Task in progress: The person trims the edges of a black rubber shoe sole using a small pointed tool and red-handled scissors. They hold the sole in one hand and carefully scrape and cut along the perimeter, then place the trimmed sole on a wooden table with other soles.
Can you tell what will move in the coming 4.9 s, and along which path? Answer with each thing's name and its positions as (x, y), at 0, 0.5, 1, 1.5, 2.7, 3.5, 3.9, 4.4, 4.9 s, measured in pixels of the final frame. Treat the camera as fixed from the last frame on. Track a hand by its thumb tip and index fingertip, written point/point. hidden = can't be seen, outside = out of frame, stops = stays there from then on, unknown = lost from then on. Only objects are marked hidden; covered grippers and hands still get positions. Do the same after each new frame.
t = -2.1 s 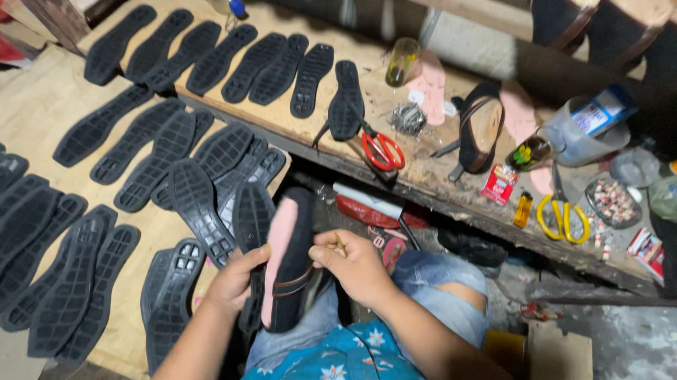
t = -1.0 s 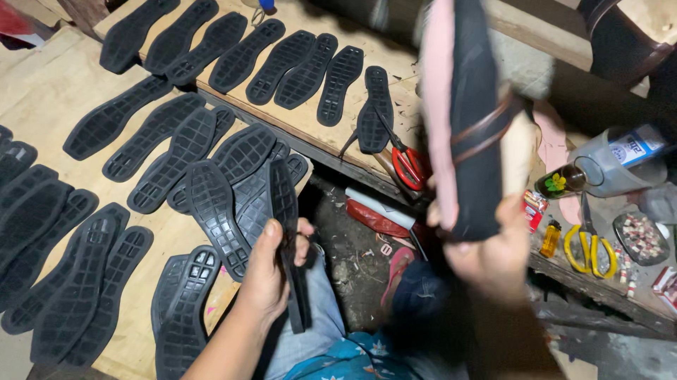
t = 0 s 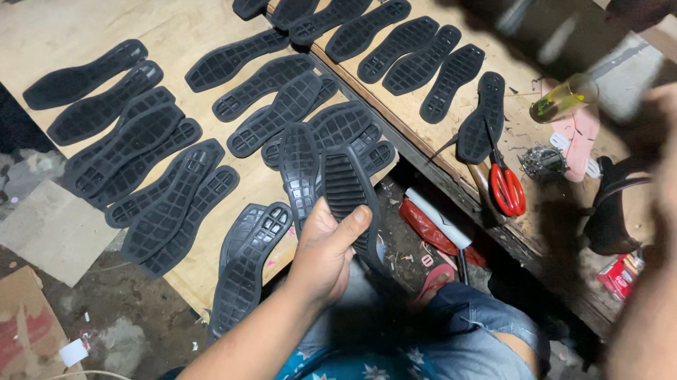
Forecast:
black ribbed rubber sole: (358, 220) (348, 232) (340, 221) (338, 231) (293, 188) (308, 176) (313, 178) (320, 181) (383, 207)
small yellow pointed tool: hidden (403, 245) (392, 273) (398, 265) hidden (408, 243) (408, 240) (403, 241) (511, 186)
left hand: (364, 210)/(362, 181) (354, 228)/(351, 203) (325, 224)/(311, 186) (311, 204)/(313, 182) (272, 164)/(282, 144) (266, 166)/(295, 148) (267, 164)/(301, 147) (270, 167)/(312, 149) (312, 202)/(320, 181)
right hand: (570, 140)/(572, 112) (369, 244)/(373, 205) (373, 249)/(369, 228) (365, 250)/(368, 221) (353, 273)/(348, 246) (380, 249)/(356, 226) (383, 252)/(358, 232) (381, 253)/(362, 233) (484, 176)/(465, 169)

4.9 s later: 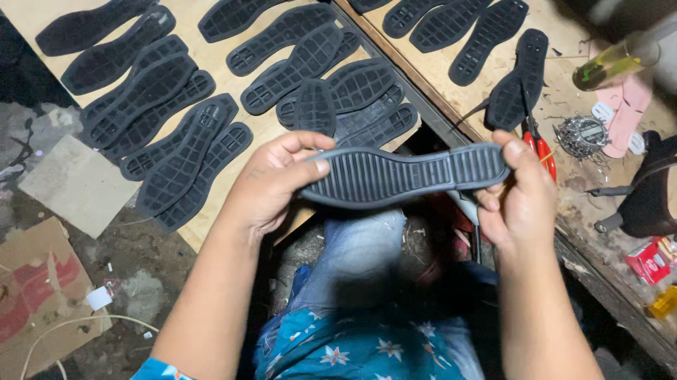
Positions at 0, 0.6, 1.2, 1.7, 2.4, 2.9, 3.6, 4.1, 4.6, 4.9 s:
black ribbed rubber sole: (402, 174) (364, 174) (336, 155) (341, 174) (330, 173) (316, 161) (298, 158) stops
red-handled scissors: (533, 137) (533, 137) (533, 137) (533, 137) (533, 137) (534, 143) (427, 233) (421, 240) stops
small yellow pointed tool: (547, 157) (454, 187) (439, 230) (446, 240) (581, 176) hidden hidden hidden hidden hidden
left hand: (326, 164)/(336, 143) (354, 184)/(352, 156) (334, 171)/(333, 134) (348, 202)/(368, 168) (342, 208)/(346, 164) (344, 202)/(350, 175) (326, 187)/(337, 160) stops
right hand: (518, 145)/(495, 137) (419, 188)/(400, 181) (387, 232)/(390, 204) (395, 238)/(394, 215) (568, 174)/(587, 162) (524, 154)/(525, 147) (421, 266)/(433, 226) (414, 273)/(425, 243) (420, 272)/(429, 261) (424, 271)/(435, 262)

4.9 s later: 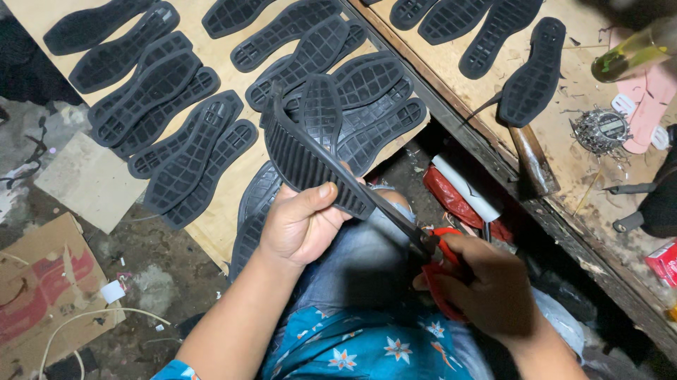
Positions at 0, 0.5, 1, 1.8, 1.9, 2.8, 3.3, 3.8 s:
black ribbed rubber sole: (303, 158) (311, 161) (311, 162) (313, 164) (312, 165) (315, 169) (307, 162) (323, 167)
red-handled scissors: (432, 248) (425, 243) (424, 243) (423, 242) (422, 243) (424, 246) (509, 123) (517, 84)
left hand: (329, 189)/(338, 163) (333, 194)/(342, 168) (333, 197)/(345, 175) (338, 203)/(350, 180) (338, 204)/(350, 181) (345, 208)/(360, 186) (315, 198)/(322, 178) (335, 200)/(343, 171)
right hand: (432, 274)/(444, 264) (429, 270)/(441, 262) (427, 273)/(441, 268) (423, 270)/(438, 267) (424, 270)/(439, 269) (425, 273)/(432, 255) (500, 150)/(525, 137) (508, 94)/(522, 78)

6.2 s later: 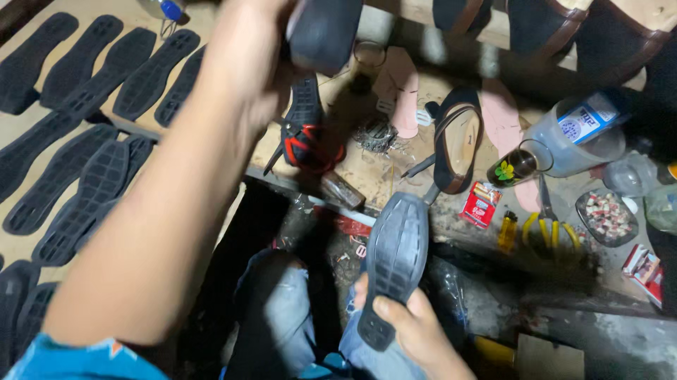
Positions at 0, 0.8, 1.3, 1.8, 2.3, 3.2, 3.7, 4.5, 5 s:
black ribbed rubber sole: (394, 269) (251, 334) (198, 365) (186, 374) (178, 332) (182, 318) (165, 325) (183, 331) (207, 306)
black shoe upper with brown strap and pink underside: hidden (198, 367) (173, 370) outside (170, 345) (181, 343) (172, 337) (198, 325) (223, 304)
right hand: (376, 303)/(362, 282) (269, 363)/(266, 316) outside/(237, 320) outside/(223, 331) (226, 376)/(217, 309) (253, 365)/(256, 313) outside/(255, 324) (261, 372)/(259, 334) (271, 355)/(267, 325)

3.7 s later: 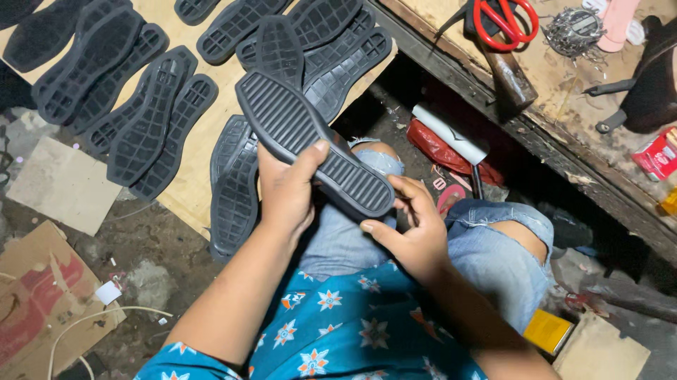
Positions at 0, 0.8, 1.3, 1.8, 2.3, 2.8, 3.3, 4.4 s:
black ribbed rubber sole: (315, 142) (324, 157) (342, 148) (362, 139) (377, 133) (369, 136) stops
black shoe upper with brown strap and pink underside: (317, 156) (339, 157) (356, 152) (385, 146) (367, 142) (384, 145) stops
left hand: (324, 148)/(302, 124) (339, 165)/(317, 128) (371, 190)/(336, 132) (372, 180)/(378, 140) (395, 160)/(364, 126) (382, 174)/(364, 126) (381, 180)/(369, 129) (383, 182)/(373, 135)
right hand: (365, 227)/(388, 179) (370, 226)/(378, 193) (376, 219)/(378, 193) (374, 244)/(398, 209) (389, 213)/(413, 184) (504, 147)/(519, 132) (555, 115)/(566, 107) (406, 184)/(404, 171)

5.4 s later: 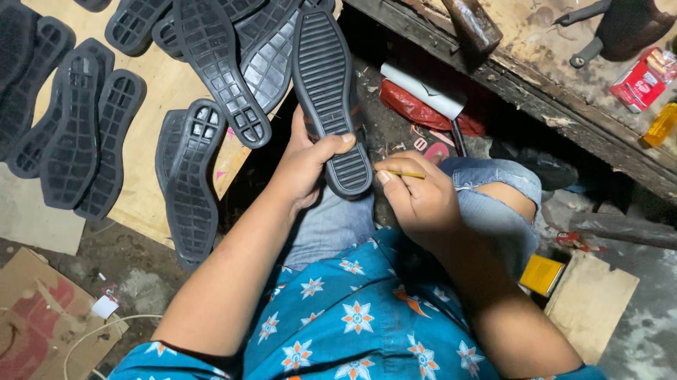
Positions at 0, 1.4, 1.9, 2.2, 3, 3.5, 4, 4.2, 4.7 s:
black ribbed rubber sole: (330, 106) (333, 99) (335, 98) (334, 96) (339, 98) (337, 99) (355, 102) (357, 104) (368, 106)
black shoe upper with brown strap and pink underside: (348, 110) (318, 113) (319, 111) (320, 111) (322, 111) (320, 113) (336, 117) (338, 120) (346, 123)
small yellow pointed tool: (402, 173) (393, 198) (387, 211) (376, 193) (384, 206) (416, 197) (383, 165) (379, 165) (373, 151)
left hand: (348, 140)/(324, 93) (356, 127)/(322, 87) (364, 128)/(320, 92) (366, 123)/(319, 91) (367, 125)/(322, 91) (366, 130)/(321, 91) (377, 152)/(333, 98) stops
right hand: (384, 175)/(379, 168) (376, 196)/(371, 185) (368, 199)/(364, 186) (359, 181)/(356, 165) (369, 195)/(366, 182) (406, 197)/(404, 184) (373, 165)/(371, 153) (370, 166)/(367, 154) (360, 152)/(358, 136)

